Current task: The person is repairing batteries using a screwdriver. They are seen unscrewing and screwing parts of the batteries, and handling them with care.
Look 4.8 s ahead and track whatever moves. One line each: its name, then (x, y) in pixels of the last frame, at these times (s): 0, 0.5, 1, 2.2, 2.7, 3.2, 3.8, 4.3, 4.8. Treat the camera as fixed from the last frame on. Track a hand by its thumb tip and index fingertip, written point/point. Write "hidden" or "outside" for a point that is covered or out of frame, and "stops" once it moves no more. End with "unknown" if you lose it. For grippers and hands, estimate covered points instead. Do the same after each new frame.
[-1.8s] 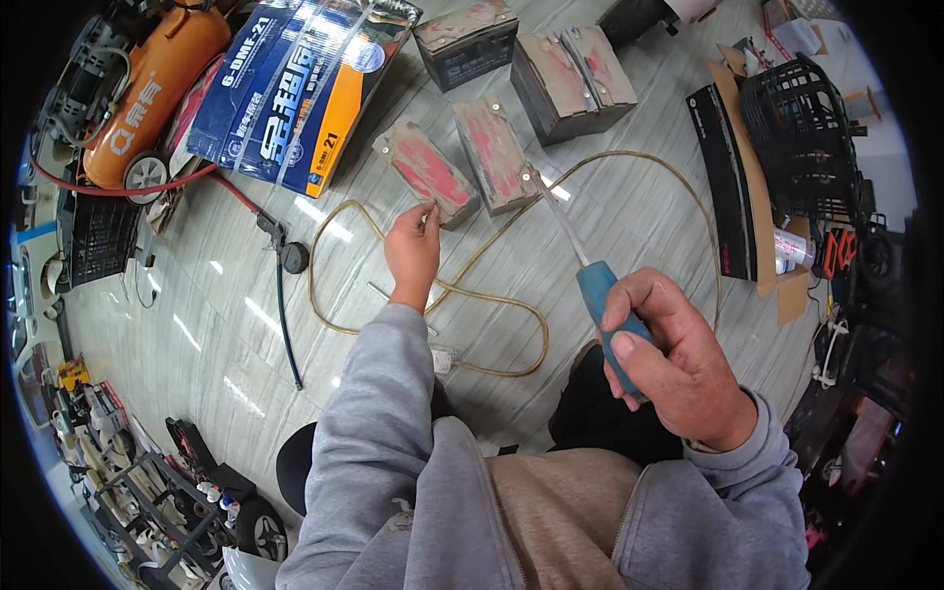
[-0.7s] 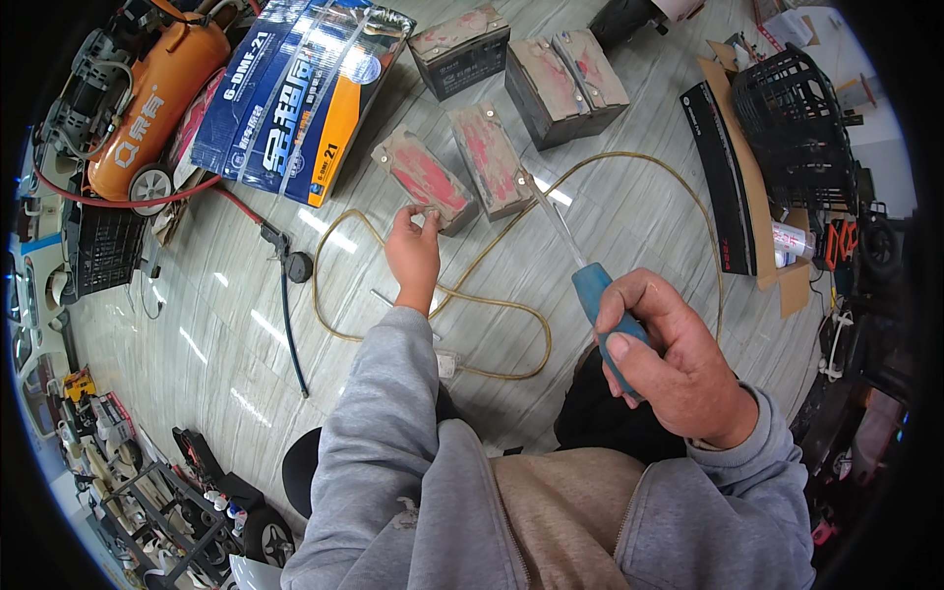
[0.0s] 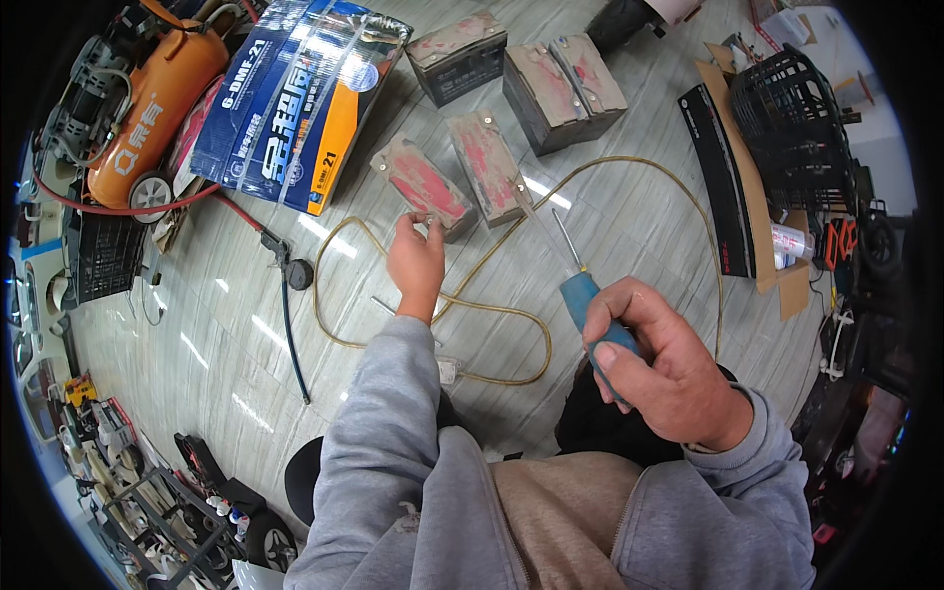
blue-handled screwdriver: (575, 286) (568, 284) (559, 287) (602, 303) (611, 300) (612, 301) (613, 302) stops
left hand: (432, 222)/(426, 222) (436, 222)/(427, 220) (414, 214)/(423, 213) (375, 169)/(374, 168) (382, 166)/(371, 171) (380, 170)/(378, 162) (376, 170)/(376, 159) (381, 166)/(378, 159) (383, 165)/(379, 160)
right hand: (597, 360)/(588, 337) (594, 355)/(579, 335) (587, 359)/(570, 338) (626, 381)/(614, 354) (635, 378)/(622, 351) (637, 380)/(622, 351) (640, 382)/(627, 355) (642, 375)/(628, 347) (645, 375)/(631, 348)

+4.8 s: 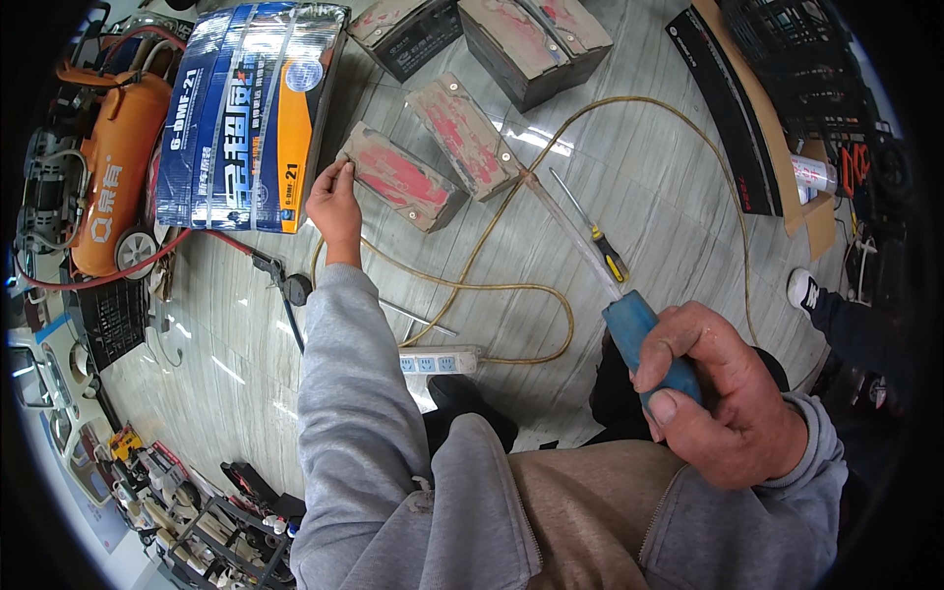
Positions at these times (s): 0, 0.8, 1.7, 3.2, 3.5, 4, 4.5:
blue-handled screwdriver: (624, 304) (487, 144) (550, 260) stops
yellow and black screwdriver: (594, 232) (594, 232) (589, 217) (296, 150) (299, 157) (303, 170) (289, 166)
right hand: (657, 408)/(640, 377) (550, 169)/(535, 132) (610, 250)/(619, 239) (258, 156)/(255, 125) (263, 162)/(255, 134) (283, 184)/(262, 158) (260, 172)/(231, 158)

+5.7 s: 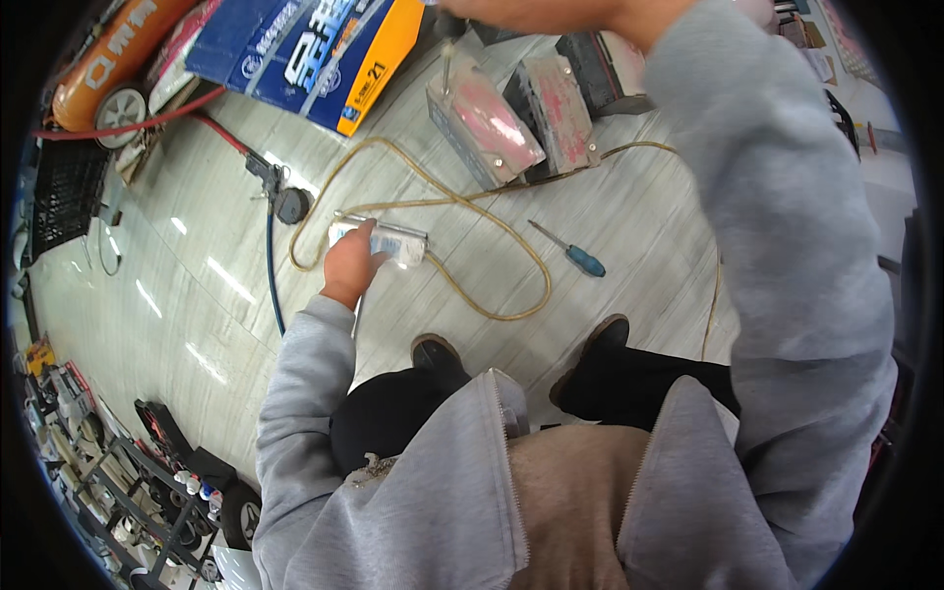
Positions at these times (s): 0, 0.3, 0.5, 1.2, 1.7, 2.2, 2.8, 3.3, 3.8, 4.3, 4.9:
yellow and black screwdriver: (448, 32) (445, 39) (444, 30) outside outside outside outside (655, 76) (664, 84) (698, 55) (651, 25)
white power strip with yellowish cord: (381, 242) (422, 233) stops
handful of small metal screws: hidden hidden hidden (408, 84) (410, 91) (404, 89) (423, 86) (480, 83) (488, 91) hidden hidden
left hand: (384, 250)/(373, 225) (318, 153)/(332, 164) (267, 153)/(292, 160) (397, 66)/(418, 58) (403, 60)/(421, 59) (397, 65)/(411, 61) (420, 58)/(431, 55) (477, 58)/(491, 55) (489, 66)/(504, 65) (548, 79)/(547, 79) (558, 74)/(559, 70)
right hand: (441, 1)/outside (407, 4)/outside (409, 11)/outside outside (434, 2)/outside (434, 6)/outside outside (725, 83)/(717, 90) (724, 99)/(719, 95) (735, 75)/(736, 53) (665, 37)/(664, 15)

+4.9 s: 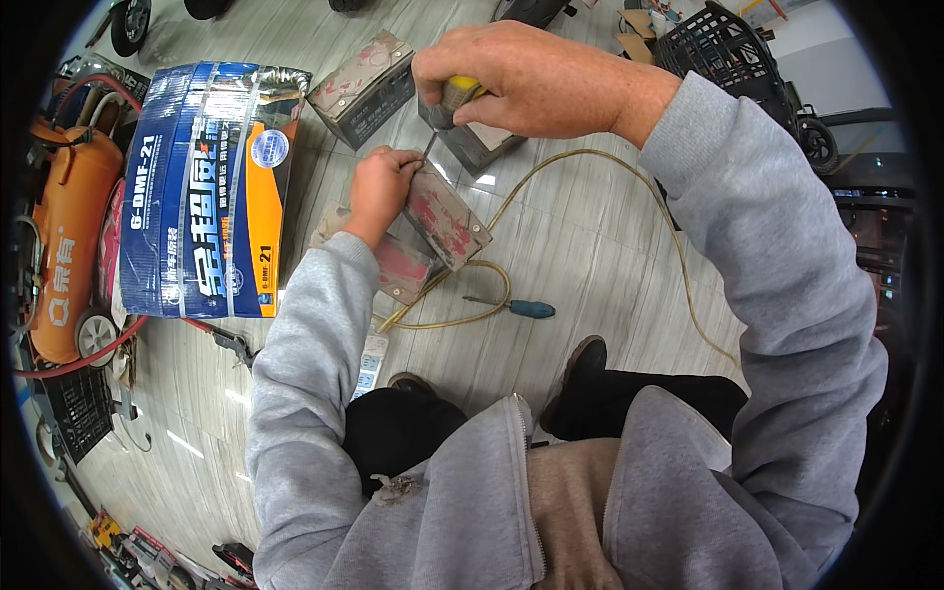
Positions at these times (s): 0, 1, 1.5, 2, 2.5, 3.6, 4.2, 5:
yellow and black screwdriver: (440, 117) (413, 106) (414, 107) (402, 111) (417, 112) (466, 137) (563, 207) (535, 215)
handful of small metal screws: hidden (352, 190) (342, 200) (346, 207) (363, 216) (430, 225) hidden hidden
left hand: (418, 163)/(419, 156) (343, 175)/(354, 166) (328, 177)/(346, 170) (334, 184)/(348, 181) (363, 185)/(372, 181) (449, 230)/(443, 226) (471, 232)/(470, 221) (472, 233)/(470, 225)
right hand: (463, 116)/(446, 95) (381, 78)/(395, 49) (378, 86)/(409, 56) (360, 90)/(387, 55) (412, 76)/(415, 49) (480, 82)/(521, 63) (598, 194)/(613, 168) (563, 229)/(553, 203)

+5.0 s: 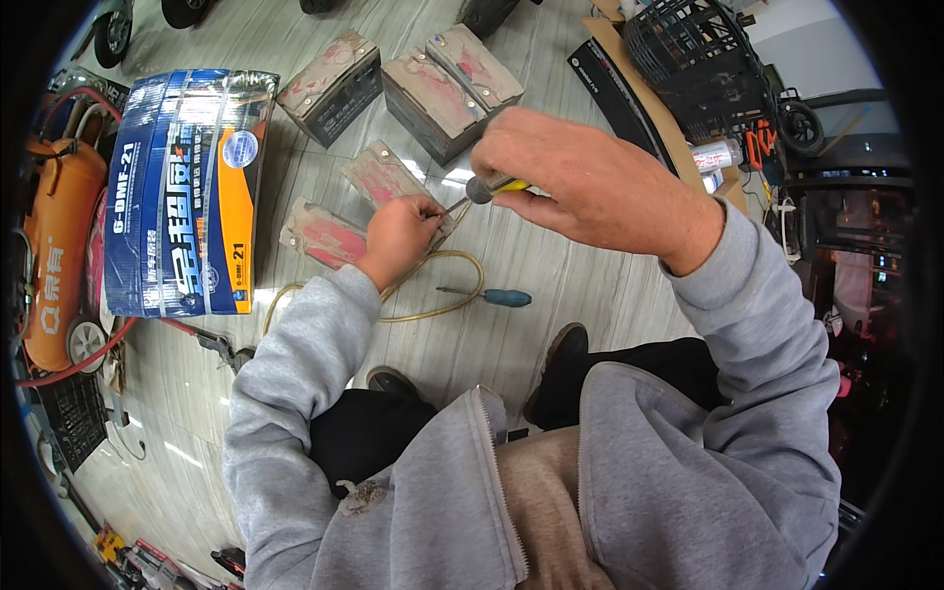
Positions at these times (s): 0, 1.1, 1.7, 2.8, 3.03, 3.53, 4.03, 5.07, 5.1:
yellow and black screwdriver: (478, 190) (452, 171) (454, 157) (435, 188) (450, 163) (455, 171) (453, 158) (442, 151) (434, 155)
left hand: (439, 222)/(437, 214) (439, 216)/(442, 208) (337, 175)/(342, 170) (338, 186)/(351, 177) (336, 187)/(354, 183) (333, 184)/(349, 182) (340, 186)/(348, 183) (352, 154)/(360, 154) (353, 148)/(361, 149)
right hand: (509, 203)/(494, 176) (477, 194)/(474, 153) (461, 169)/(458, 133) (410, 202)/(411, 134) (430, 187)/(432, 129) (461, 179)/(447, 130) (427, 182)/(435, 126) (439, 190)/(457, 139) (432, 189)/(450, 138)

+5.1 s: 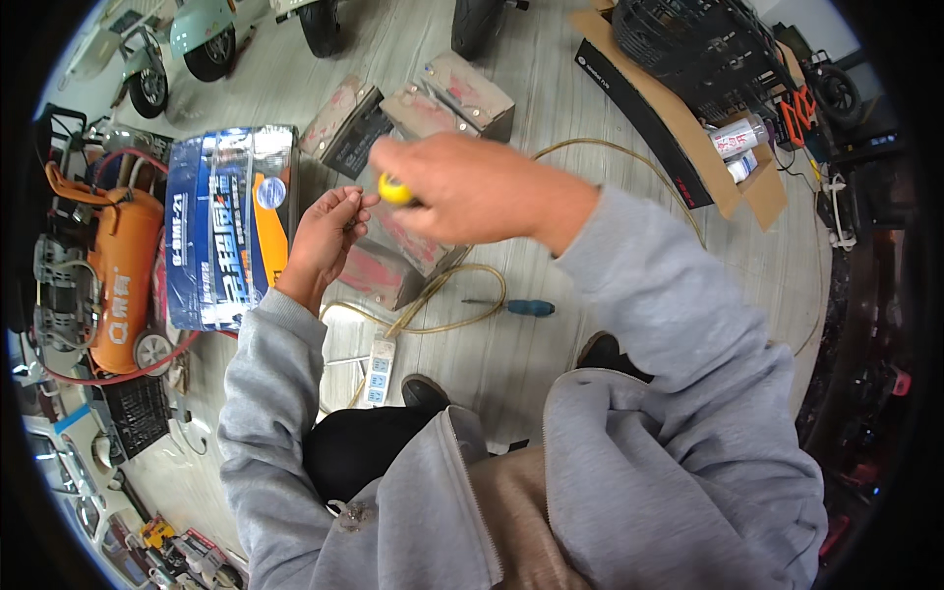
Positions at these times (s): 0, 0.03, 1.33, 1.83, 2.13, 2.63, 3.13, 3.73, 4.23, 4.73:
yellow and black screwdriver: (391, 190) (386, 194) (537, 69) (493, 79) (477, 76) (465, 73) (441, 76) hidden hidden hidden
left hand: (354, 191)/(363, 190) (353, 187)/(362, 186) (460, 134)/(452, 134) (467, 137)/(458, 133) (470, 136)/(461, 134) (472, 137)/(463, 134) (470, 137)/(465, 131) (392, 115)/(407, 114) (380, 116)/(389, 112) (396, 105)/(406, 105)
right hand: (393, 223)/(402, 177) (388, 222)/(398, 177) (550, 59)/(565, 50) (511, 69)/(521, 59) (487, 64)/(501, 46) (475, 62)/(483, 39) (444, 62)/(451, 46) (425, 65)/(455, 52) (411, 83)/(414, 59) (430, 71)/(441, 51)

